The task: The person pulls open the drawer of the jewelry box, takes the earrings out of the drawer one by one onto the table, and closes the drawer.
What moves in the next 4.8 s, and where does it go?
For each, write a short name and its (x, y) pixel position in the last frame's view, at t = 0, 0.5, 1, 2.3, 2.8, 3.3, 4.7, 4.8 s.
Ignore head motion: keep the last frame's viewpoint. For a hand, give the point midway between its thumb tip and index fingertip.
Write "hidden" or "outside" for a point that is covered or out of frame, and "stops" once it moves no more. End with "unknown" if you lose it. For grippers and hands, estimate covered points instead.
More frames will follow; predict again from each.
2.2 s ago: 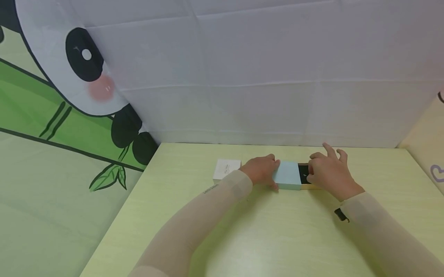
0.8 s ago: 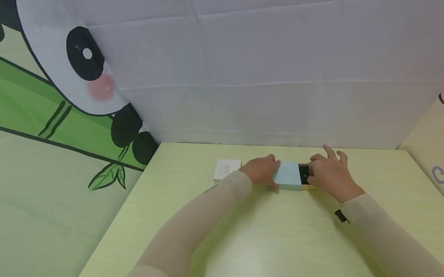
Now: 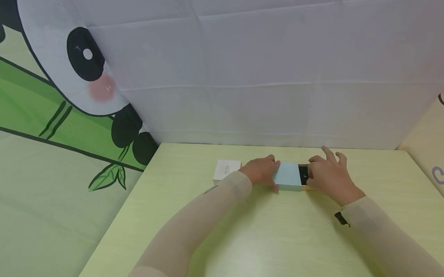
right hand: (304, 182) (303, 183) (303, 184) (302, 184) (303, 184) (303, 184) (297, 200) (297, 200)

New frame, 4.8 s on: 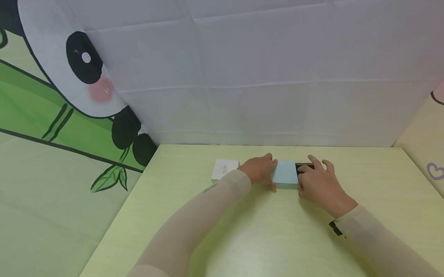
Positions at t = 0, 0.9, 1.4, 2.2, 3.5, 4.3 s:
left hand: (269, 174) (271, 169) (273, 163) (273, 165) (269, 176) (269, 176)
right hand: (296, 191) (297, 185) (299, 178) (297, 183) (291, 193) (292, 198)

